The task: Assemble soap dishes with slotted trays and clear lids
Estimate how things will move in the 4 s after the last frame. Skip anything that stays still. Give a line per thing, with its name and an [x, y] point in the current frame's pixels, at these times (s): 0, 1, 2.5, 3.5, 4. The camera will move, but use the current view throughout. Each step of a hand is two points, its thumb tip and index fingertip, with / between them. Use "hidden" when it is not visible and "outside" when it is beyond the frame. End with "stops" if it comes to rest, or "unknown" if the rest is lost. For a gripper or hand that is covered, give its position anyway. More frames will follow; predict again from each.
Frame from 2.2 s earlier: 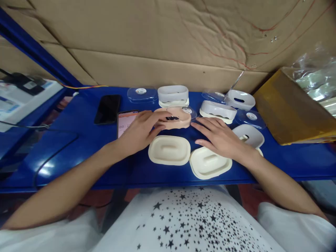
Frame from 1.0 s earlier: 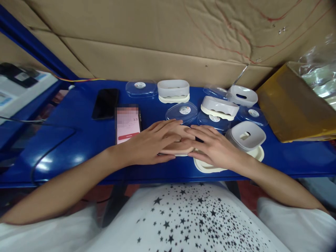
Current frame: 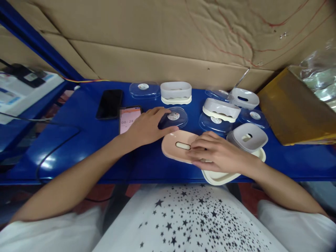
peach slotted tray: [182, 146] [193, 136] [169, 111] [166, 110] [166, 110]
clear lid with sticker: [172, 119] [194, 132] [169, 107] [166, 106] [166, 106]
cream soap dish base: [220, 171] [220, 171] [222, 167] [186, 140] [186, 140]
grey slotted tray: [249, 137] [249, 137] [249, 137] [227, 140] [219, 123]
left hand: [176, 126]/[170, 113] [184, 146]/[194, 124] [175, 132]/[182, 116] [179, 152]/[182, 143] [180, 150]/[189, 127]
right hand: [194, 163]/[186, 157] [200, 151]/[197, 133] [225, 170]/[213, 162] [228, 154]/[217, 130] [217, 140]/[212, 129]

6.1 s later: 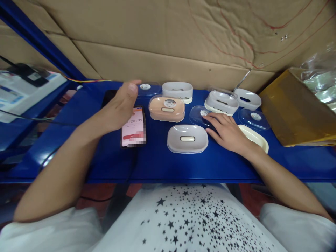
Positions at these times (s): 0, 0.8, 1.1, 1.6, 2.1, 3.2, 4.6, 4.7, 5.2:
grey slotted tray: [187, 139] [188, 138] [188, 138] [187, 138] [186, 138] [200, 111] stops
clear lid with sticker: [204, 115] [189, 126] [188, 132] [187, 133] [186, 134] [201, 106] stops
grey slotted tray: [223, 102] [223, 102] [223, 102] [223, 102] [223, 102] [223, 100] [199, 140] [209, 137] [191, 140]
left hand: [136, 87]/[142, 83] [179, 147]/[185, 132] [179, 148]/[185, 131] [178, 149]/[183, 133] [174, 152]/[178, 137] [177, 151]/[190, 140] [180, 156]/[196, 139] [180, 156]/[196, 139] [180, 156]/[194, 137]
right hand: [206, 130]/[203, 117] [206, 140]/[194, 129] [201, 149]/[191, 137] [198, 151]/[188, 140] [199, 151]/[187, 141] [229, 117]/[223, 108] [201, 155]/[195, 146] [204, 152]/[201, 141] [199, 153]/[185, 148]

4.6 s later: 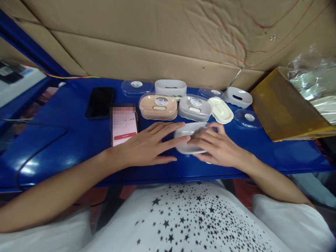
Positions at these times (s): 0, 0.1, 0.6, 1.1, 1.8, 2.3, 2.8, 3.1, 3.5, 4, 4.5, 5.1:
grey slotted tray: [193, 138] [203, 135] [185, 139] [187, 139] [184, 137] [185, 145] [185, 143] [186, 142] [177, 130] [177, 129] [176, 128] [180, 134]
clear lid with sticker: [211, 93] [211, 93] [211, 93] [211, 93] [221, 103] [186, 141] [185, 139] [187, 138] [178, 125] [180, 127] [177, 124] [180, 128]
cream soap dish base: [220, 110] [220, 110] [220, 110] [220, 110] [220, 110] [220, 110] [220, 110] [220, 110] [220, 110] [220, 118] [217, 127] [218, 122]
clear lid with sticker: [248, 119] [248, 119] [248, 119] [248, 119] [248, 119] [248, 119] [248, 119] [248, 119] [244, 119] hidden hidden [255, 132]
left hand: [174, 155]/[190, 138] [174, 154]/[190, 137] [174, 155]/[188, 136] [177, 160]/[180, 142] [174, 152]/[178, 133] [174, 157]/[182, 129] [172, 155]/[181, 130] [177, 155]/[181, 131] [168, 140]/[171, 122] [170, 140]/[174, 125] [166, 136]/[173, 122] [171, 143]/[175, 124]
right hand: [195, 153]/[189, 145] [198, 150]/[195, 139] [194, 151]/[180, 146] [214, 118]/[207, 108] [214, 115]/[216, 96] [190, 164]/[177, 147] [191, 160]/[179, 144] [200, 151]/[190, 127] [235, 122]/[238, 113] [218, 129]/[219, 129] [216, 139]/[215, 134] [196, 141]/[187, 130]

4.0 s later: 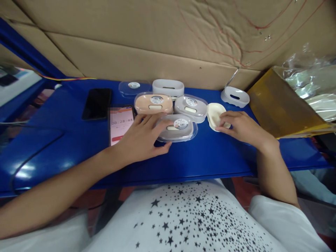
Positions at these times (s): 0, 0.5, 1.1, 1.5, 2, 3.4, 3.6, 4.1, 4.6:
grey slotted tray: [176, 130] [174, 128] [179, 134] [180, 134] [179, 129] [217, 110] stops
clear lid with sticker: [178, 127] [175, 124] [179, 128] [180, 129] [179, 125] [218, 106] stops
cream soap dish base: [218, 117] [215, 127] [216, 121] [216, 121] [216, 121] [216, 126] [218, 125] [222, 107] [206, 119]
grey slotted tray: [235, 97] [235, 97] [235, 97] [235, 97] [232, 96] [190, 153] [185, 155] [188, 156] [180, 147]
left hand: [169, 140]/[172, 125] [165, 137]/[172, 123] [170, 144]/[173, 124] [171, 145]/[175, 126] [170, 139]/[175, 123] [178, 171]/[176, 165] [178, 171]/[171, 158] [175, 172]/[185, 156] [167, 160]/[173, 148]
right hand: [216, 128]/[218, 128] [215, 139]/[213, 134] [194, 141]/[186, 130] [196, 144]/[189, 133] [228, 105]/[224, 98] [209, 125]/[217, 113] [211, 129]/[214, 117] [213, 126]/[215, 108] [204, 136]/[199, 125]

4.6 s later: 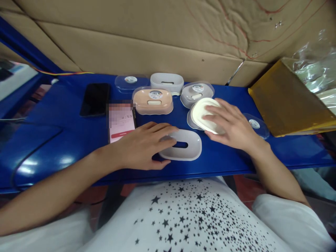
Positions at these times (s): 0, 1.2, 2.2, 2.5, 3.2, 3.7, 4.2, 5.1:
cream soap dish base: [208, 115] [192, 154] [183, 132] [185, 145] [183, 137] hidden hidden hidden
grey slotted tray: [180, 145] [191, 138] [183, 130] [184, 143] [182, 136] [182, 131] [185, 134] [196, 133]
clear lid with sticker: [255, 126] [255, 126] [255, 126] [255, 126] [245, 129] [190, 119] [185, 129] [196, 130]
left hand: [168, 157]/[173, 145] [182, 154]/[185, 143] [174, 146]/[174, 141] [175, 163]/[175, 154] [173, 151]/[177, 142] [171, 143]/[185, 124] [171, 147]/[183, 137] [170, 140]/[177, 127]
right hand: [206, 132]/[200, 122] [208, 161]/[199, 143] [198, 147]/[191, 138] [206, 159]/[195, 147] [248, 138]/[247, 124] [205, 142]/[201, 119] [197, 149]/[191, 131] [208, 146]/[201, 127]

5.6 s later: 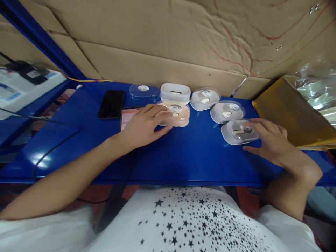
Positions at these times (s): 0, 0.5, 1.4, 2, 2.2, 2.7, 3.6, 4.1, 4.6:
peach slotted tray: [173, 115] [208, 126] [219, 125] stops
clear lid with sticker: [173, 111] [209, 123] [221, 121] stops
grey slotted tray: [239, 132] [252, 135] stops
clear lid with sticker: [242, 130] [255, 132] stops
grey slotted tray: [175, 92] [176, 92] [185, 132] [186, 134] [185, 132] [179, 118] [185, 112] [184, 124] [190, 143]
cream soap dish base: [179, 102] [175, 102] [182, 142] [182, 143] [182, 150] [182, 148] [186, 152] [186, 151] [186, 159]
clear lid with sticker: [144, 92] [144, 92] [144, 92] [144, 92] [144, 92] [144, 92] [159, 96] stops
left hand: [170, 128]/[175, 117] [166, 110]/[172, 93] [184, 127]/[182, 127] [184, 127]/[181, 127] [180, 122]/[179, 123] [176, 125]/[180, 130] [168, 121]/[173, 111] [175, 132]/[178, 126] [182, 149]/[180, 150]
right hand: [243, 142]/[242, 125] [204, 143]/[198, 125] [204, 145]/[198, 135] [203, 150]/[194, 149] [201, 158]/[194, 158] [199, 166]/[196, 169] [198, 163]/[192, 154] [200, 159]/[195, 147] [200, 163]/[193, 152]

